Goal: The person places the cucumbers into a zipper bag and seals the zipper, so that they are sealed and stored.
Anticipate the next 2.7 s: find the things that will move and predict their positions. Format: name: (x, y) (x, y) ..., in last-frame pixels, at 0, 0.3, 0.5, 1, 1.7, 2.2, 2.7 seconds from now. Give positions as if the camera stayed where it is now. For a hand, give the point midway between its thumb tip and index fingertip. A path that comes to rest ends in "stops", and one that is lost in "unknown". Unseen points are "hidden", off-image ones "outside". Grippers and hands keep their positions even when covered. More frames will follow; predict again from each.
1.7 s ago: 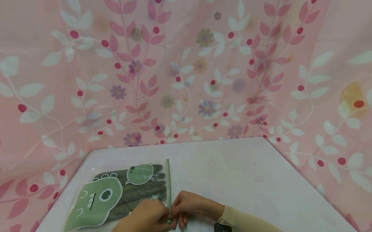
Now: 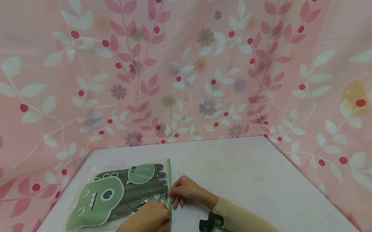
right hand: (167, 198) (167, 194) (167, 191) (167, 184) (167, 173) (167, 168) (167, 164)

